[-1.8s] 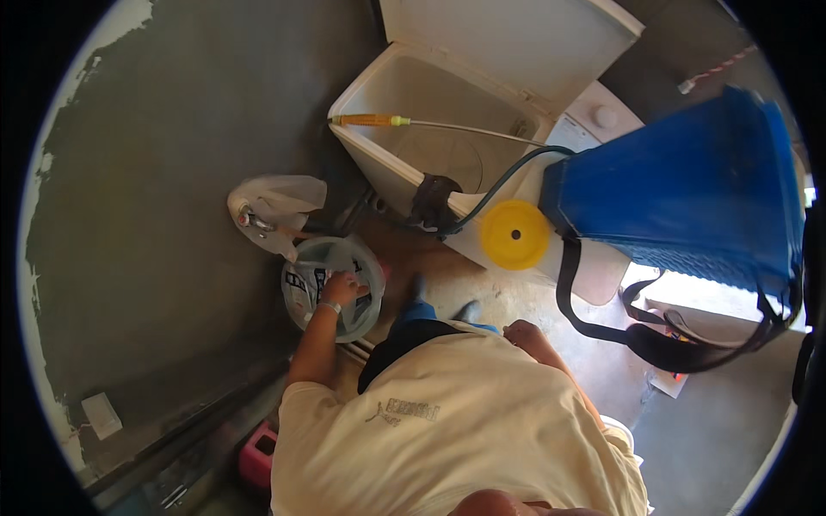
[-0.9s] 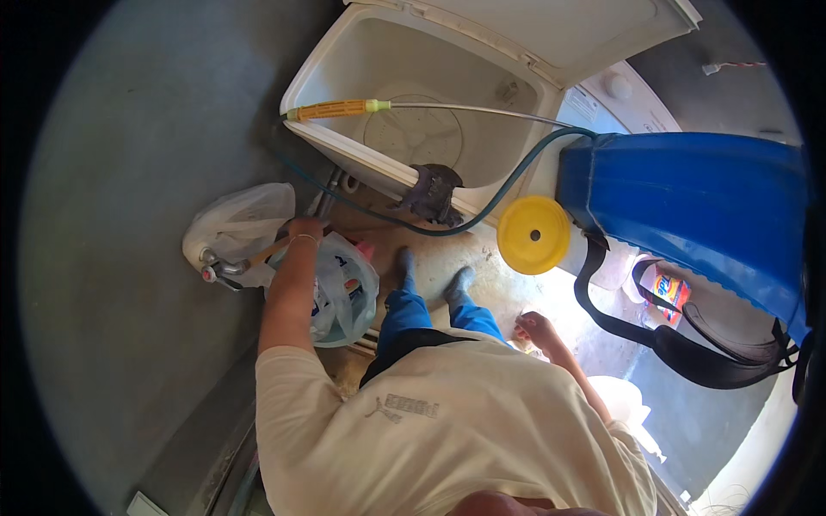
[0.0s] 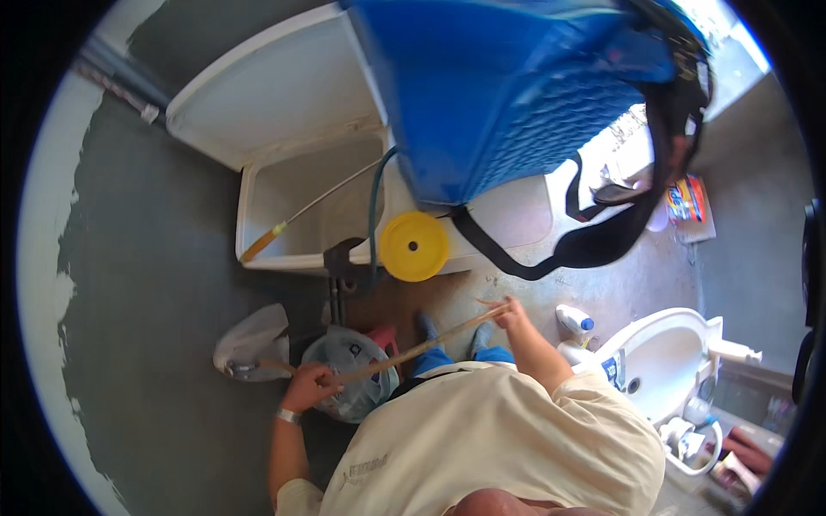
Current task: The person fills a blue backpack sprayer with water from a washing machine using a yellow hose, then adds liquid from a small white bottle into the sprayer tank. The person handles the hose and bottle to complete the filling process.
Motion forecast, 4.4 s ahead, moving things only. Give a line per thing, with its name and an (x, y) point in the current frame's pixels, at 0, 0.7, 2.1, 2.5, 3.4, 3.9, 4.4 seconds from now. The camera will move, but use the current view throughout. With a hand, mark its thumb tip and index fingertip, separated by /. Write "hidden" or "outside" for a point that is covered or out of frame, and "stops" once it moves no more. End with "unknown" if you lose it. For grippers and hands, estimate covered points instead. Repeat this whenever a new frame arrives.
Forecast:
yellow hose: (394, 360) (547, 302) (615, 420) (631, 454) (626, 437) (621, 429) (632, 431)
metal tap handle: (235, 369) (235, 369) (233, 361) (235, 359) (233, 352) stops
left hand: (340, 388)/(329, 379) (328, 358)/(317, 356) (254, 386)/(237, 369) (249, 376)/(229, 360) (247, 348)/(235, 353) stops
right hand: (510, 290)/(500, 300) (699, 218)/(708, 215) unknown

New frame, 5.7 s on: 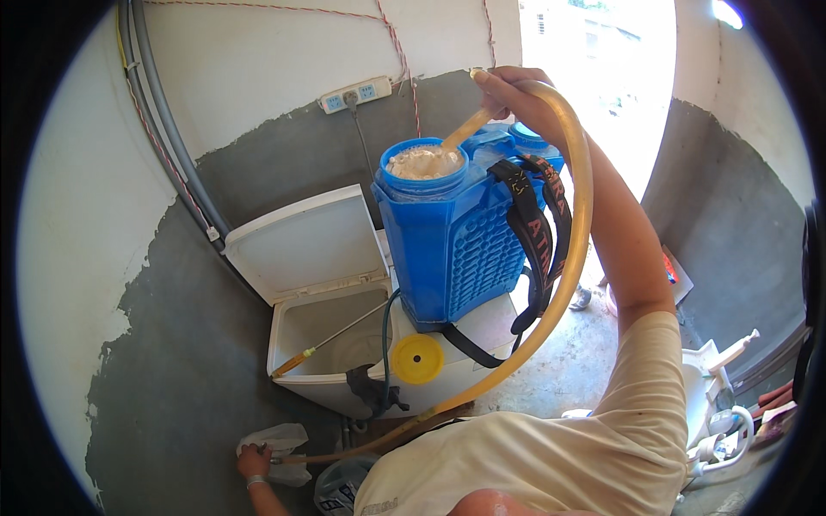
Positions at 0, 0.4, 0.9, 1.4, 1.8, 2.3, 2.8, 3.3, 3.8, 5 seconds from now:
yellow hose: (545, 329) (532, 330) (513, 320) (493, 318) (498, 314) (527, 318) (541, 316) (536, 310) (522, 311) (499, 302)
right hand: (475, 75)/(482, 99) (453, 80)/(462, 103) (429, 73)/(442, 105) (419, 72)/(432, 99) (420, 72)/(432, 102) (445, 83)/(458, 117) (483, 84)/(493, 114) (484, 79)/(497, 110) (479, 77)/(491, 106) (458, 69)/(470, 96)

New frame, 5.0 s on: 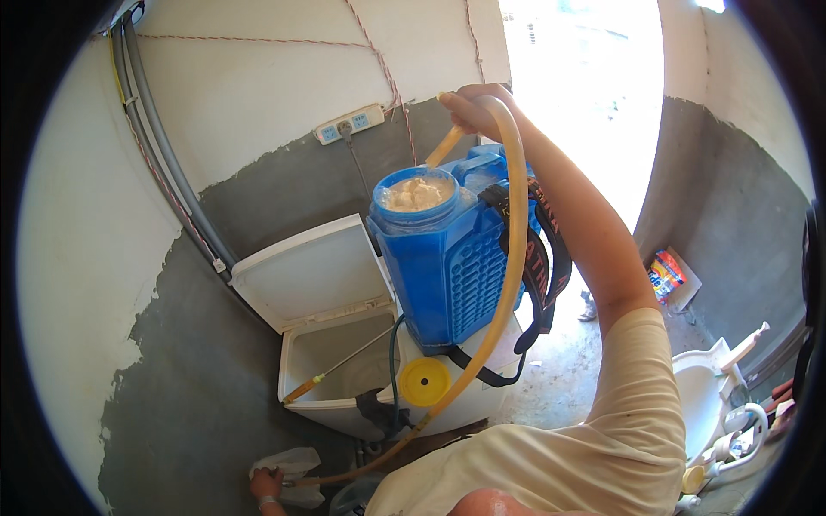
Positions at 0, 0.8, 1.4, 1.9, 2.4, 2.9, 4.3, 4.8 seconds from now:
yellow hose: (498, 325) (508, 327) (526, 332) (492, 334) (505, 329) (513, 328) (521, 337) (513, 336)
right hand: (443, 95)/(457, 121) (452, 96)/(470, 122) (469, 104)/(483, 127) (445, 100)/(457, 120) (432, 99)/(446, 123) (441, 95)/(452, 120) (462, 88)/(474, 116) (450, 94)/(461, 119)

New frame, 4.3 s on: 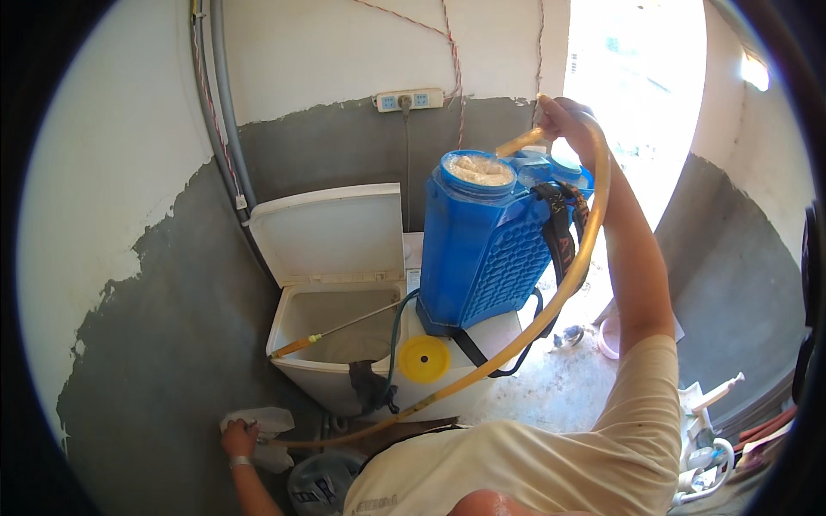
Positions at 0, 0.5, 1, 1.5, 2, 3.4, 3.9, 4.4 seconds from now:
yellow hose: (542, 321) (534, 319) (526, 317) (533, 315) (537, 314) (531, 333) (534, 330) (551, 327)
left hand: (257, 428)/(246, 430) (263, 440)/(253, 438) (275, 448)/(253, 428) stops

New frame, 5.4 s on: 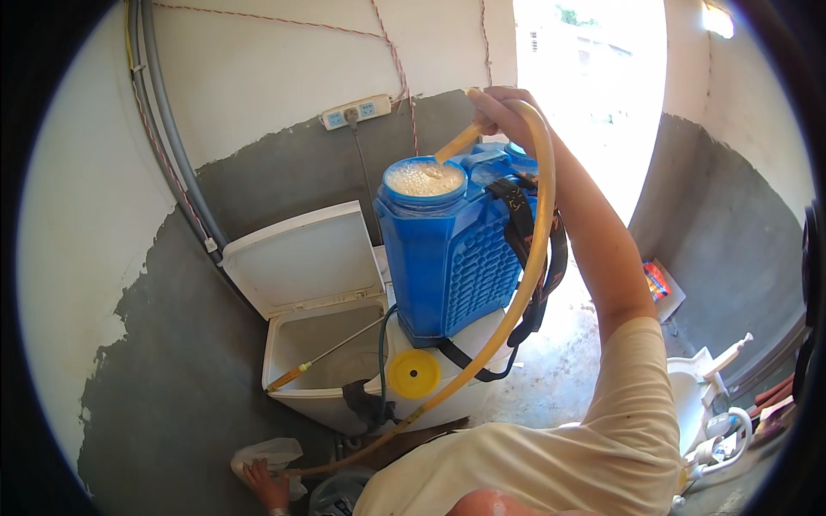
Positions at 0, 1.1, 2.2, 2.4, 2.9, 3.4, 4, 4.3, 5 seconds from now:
yellow hose: (510, 321) (496, 321) (505, 321) (505, 320) (492, 322) (472, 317) (498, 318) (499, 318) (489, 319)
left hand: (284, 478)/(264, 462) (271, 481)/(255, 464) (267, 466)/(247, 458) stops
right hand: (473, 91)/(479, 119) (472, 91)/(478, 116) (478, 95)/(488, 120) (479, 95)/(489, 120) (468, 94)/(477, 117) (438, 92)/(449, 115) (464, 85)/(476, 112) (472, 84)/(486, 114) (451, 83)/(463, 111)

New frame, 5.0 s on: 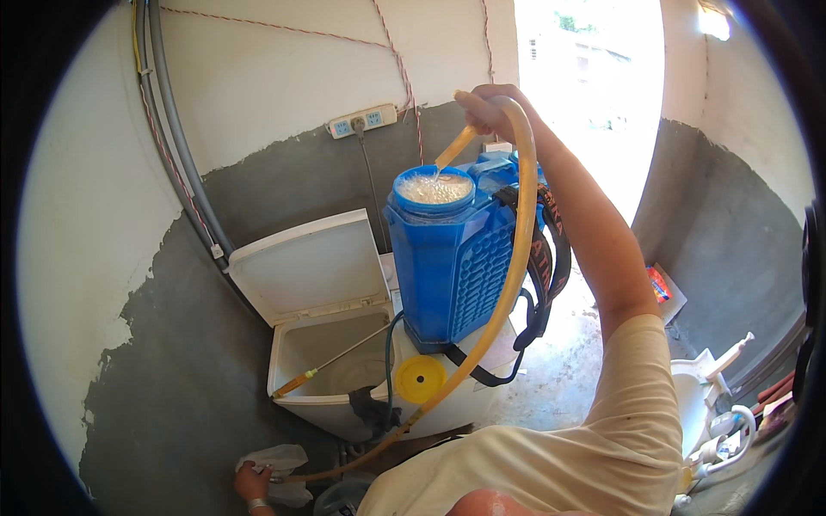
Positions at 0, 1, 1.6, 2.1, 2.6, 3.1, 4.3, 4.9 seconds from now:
left hand: (271, 471)/(252, 466) (272, 471)/(252, 466) (272, 471)/(252, 467) (271, 471)/(252, 467) (272, 471)/(252, 468) (272, 471)/(252, 466) (276, 475)/(264, 475) (283, 474)/(269, 462)
right hand: (459, 94)/(471, 121) (451, 100)/(463, 126) (460, 94)/(473, 120) (470, 93)/(481, 118) (472, 96)/(484, 123) (444, 87)/(456, 115) (470, 89)/(481, 118) (478, 95)/(483, 122)

